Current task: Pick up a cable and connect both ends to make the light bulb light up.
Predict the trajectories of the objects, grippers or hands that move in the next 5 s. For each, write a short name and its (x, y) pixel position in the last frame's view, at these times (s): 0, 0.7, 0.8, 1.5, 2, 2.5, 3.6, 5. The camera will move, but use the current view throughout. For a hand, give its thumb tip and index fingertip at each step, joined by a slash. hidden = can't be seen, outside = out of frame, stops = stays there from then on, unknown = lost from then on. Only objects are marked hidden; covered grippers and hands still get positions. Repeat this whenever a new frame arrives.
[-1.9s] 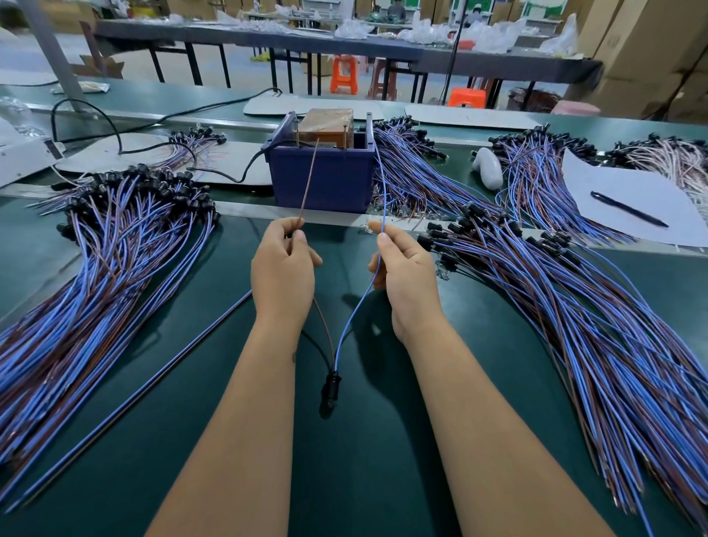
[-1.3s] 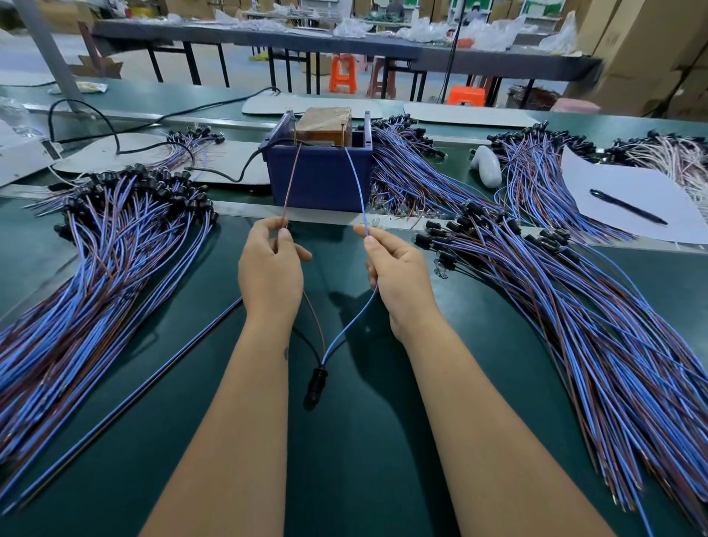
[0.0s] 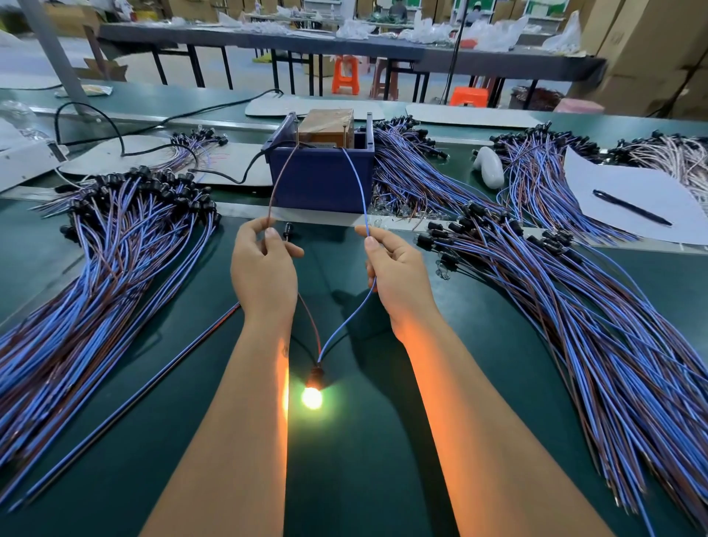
blue and brown cable with bulb: (372, 290) (372, 289) (372, 289) (366, 297) (354, 283) (336, 226) (594, 305) hidden
blue and brown cable with bulb: (175, 361) (175, 361) (175, 361) (175, 361) (175, 361) (175, 361) (175, 361) (239, 281)
left hand: (265, 229)/(275, 220) (266, 230)/(274, 219) (266, 231)/(273, 220) (329, 239)/(342, 238) (321, 229)/(326, 241) (301, 219)/(298, 230) (396, 301)/(419, 289) (298, 252)/(316, 249)
right hand: (370, 240)/(355, 227) (372, 240)/(357, 227) (372, 239)/(357, 225) (349, 248)/(339, 238) (348, 256)/(330, 240) (392, 220)/(370, 220) (508, 241)/(525, 224) (361, 278)/(359, 278)

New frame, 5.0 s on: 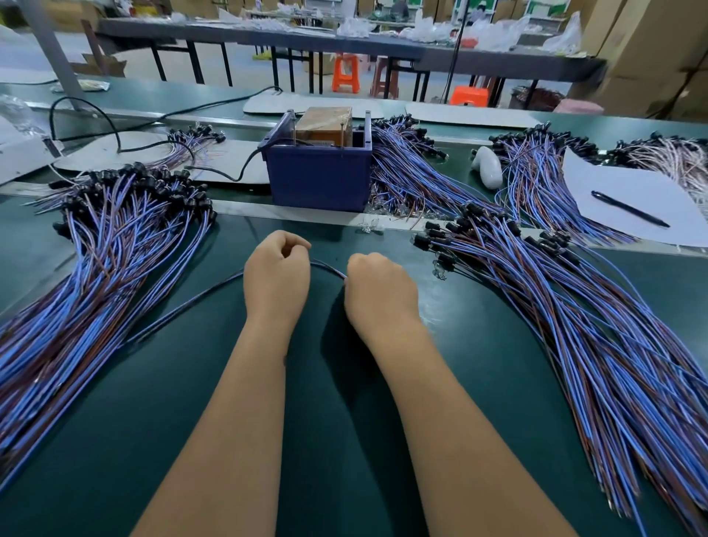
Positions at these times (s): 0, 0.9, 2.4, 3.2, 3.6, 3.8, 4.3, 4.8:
blue and brown cable with bulb: (230, 280) (317, 257) (369, 281) (369, 287) (368, 288) stops
left hand: (293, 251)/(312, 248) (314, 275)/(328, 240) (311, 247)/(324, 229) (298, 251)/(309, 232) (289, 248)/(297, 230) (279, 250)/(285, 232) (275, 256)/(282, 236) (315, 239)/(323, 228)
right hand: (357, 277)/(355, 277) (332, 295)/(342, 302) (360, 240)/(343, 231) (357, 244)/(340, 236) (356, 245)/(340, 239) (356, 246)/(340, 239) (357, 246)/(340, 241) (356, 237)/(343, 227)

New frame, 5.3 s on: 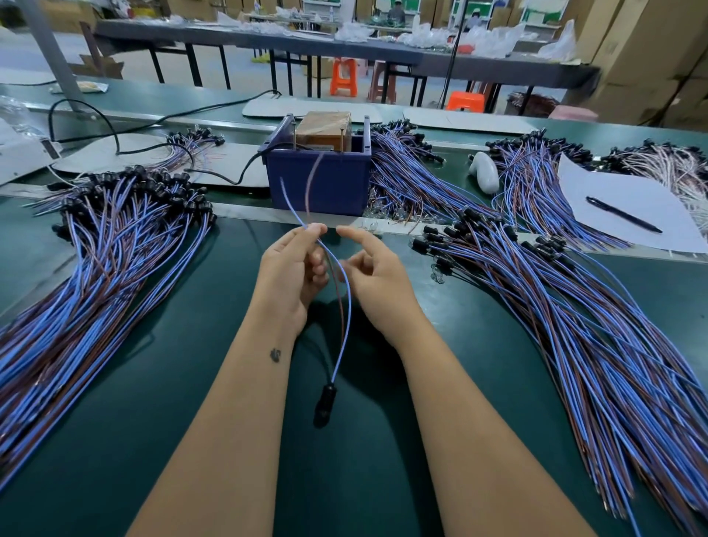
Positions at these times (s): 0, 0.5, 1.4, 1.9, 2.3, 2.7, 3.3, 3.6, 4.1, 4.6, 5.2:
blue and brown cable with bulb: (347, 282) (350, 244) (506, 313) hidden hidden hidden hidden hidden hidden hidden hidden
blue and brown cable with bulb: hidden hidden hidden hidden (174, 312) (190, 297) (249, 272) (345, 271) (323, 292) (304, 287) (315, 295)
left hand: (319, 228)/(326, 234) (358, 246)/(357, 247) (411, 303)/(426, 306) (266, 262)/(256, 256) (255, 266)/(244, 262) (253, 270)/(264, 247) (321, 250)/(339, 248) (332, 255)/(332, 242) (301, 266)/(289, 228) (285, 252)/(279, 254) (342, 264)/(311, 256)
right hand: (338, 261)/(331, 232) (420, 222)/(395, 219) (430, 245)/(427, 225) (351, 265)/(335, 260) (347, 267)/(331, 266) (349, 264)/(334, 259) (349, 273)/(355, 274) (347, 274)/(359, 283) (344, 277)/(337, 282) (315, 287)/(326, 283) (352, 252)/(342, 265)

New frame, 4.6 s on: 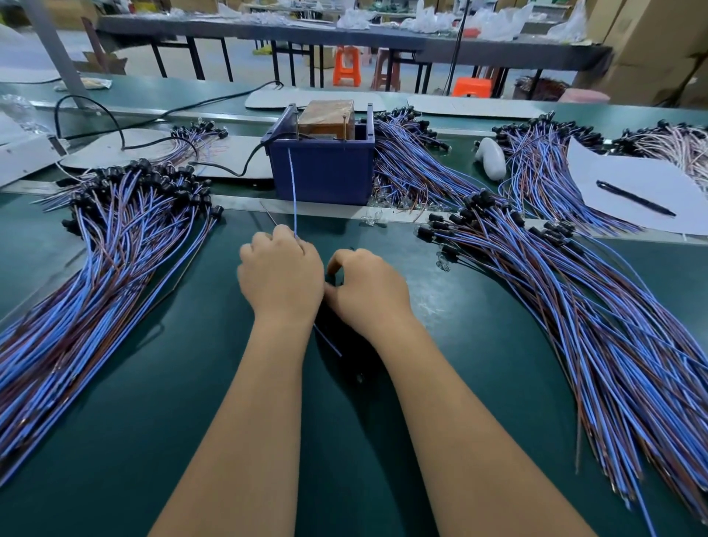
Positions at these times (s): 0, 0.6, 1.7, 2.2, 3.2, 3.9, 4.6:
blue and brown cable with bulb: (310, 277) (321, 284) (299, 293) (293, 292) (290, 294) (338, 268) (340, 233)
left hand: (290, 242)/(285, 245) (347, 253)/(316, 245) (303, 242)/(313, 250) (284, 237)/(306, 236) (277, 237)/(300, 230) (344, 224)/(364, 225) (347, 231)/(352, 235)
right hand: (320, 277)/(331, 272) (357, 241)/(347, 254) (376, 238)/(358, 225) (379, 234)/(365, 217) (379, 233)/(365, 214) (345, 237)/(347, 241) (400, 215)/(375, 217)

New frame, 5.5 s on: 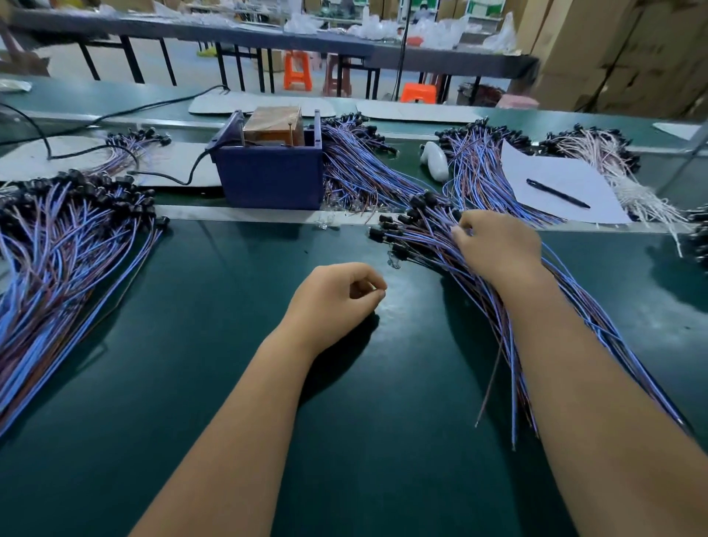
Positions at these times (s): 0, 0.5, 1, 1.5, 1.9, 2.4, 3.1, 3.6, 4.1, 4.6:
blue and brown cable with bulb: (507, 316) (488, 321) stops
blue and brown cable with bulb: hidden hidden (123, 323) (150, 279) (238, 254) (279, 258) (301, 257) (298, 263) (291, 272) (265, 278)
pair of blue and brown cables with bulbs: hidden hidden (107, 369) (106, 353) (118, 343) stops
left hand: (378, 293)/(385, 295) (248, 242)/(252, 242) (183, 278)/(179, 258) (206, 237)/(211, 236) (290, 233)/(298, 237) (298, 222)/(320, 217) (253, 233)/(259, 218) (294, 243)/(301, 234) (282, 253)/(291, 240) (258, 243)/(270, 224)
right hand: (458, 220)/(466, 231) (269, 271)/(277, 248) (267, 278)/(264, 273) (280, 264)/(270, 265) (309, 244)/(288, 239) (308, 227)/(293, 231) (298, 253)/(299, 227) (304, 238)/(296, 252) (330, 236)/(319, 237) (322, 235)/(310, 224)

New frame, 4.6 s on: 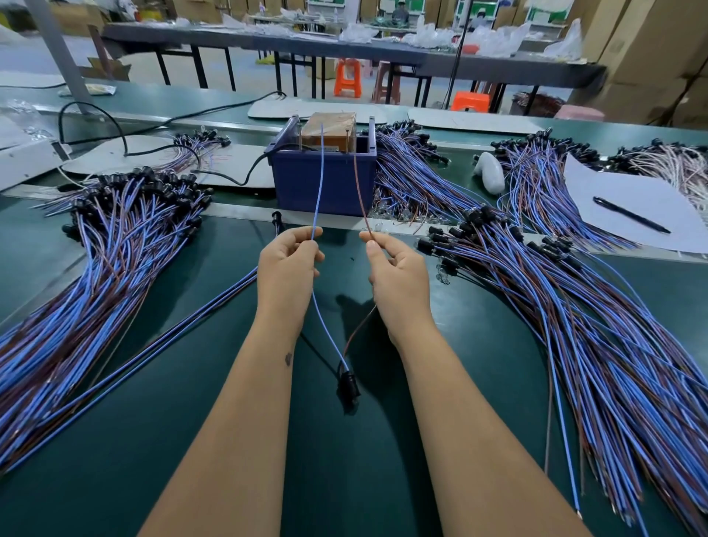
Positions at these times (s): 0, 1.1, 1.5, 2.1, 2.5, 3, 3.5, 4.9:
blue and brown cable with bulb: (311, 282) (301, 288) (298, 291) (297, 291) (296, 292) (295, 294) (295, 295) (411, 295)
left hand: (307, 248)/(321, 230) (286, 254)/(300, 238) (281, 255)/(296, 243) (281, 251)/(293, 245) (278, 250)/(290, 244) (276, 250)/(288, 245) (277, 251)/(289, 245) (414, 305)/(423, 295)
right hand: (372, 243)/(360, 232) (380, 244)/(366, 234) (379, 245)/(364, 236) (381, 248)/(366, 240) (388, 249)/(372, 240) (381, 250)/(365, 240) (383, 249)/(368, 240) (445, 228)/(425, 235)

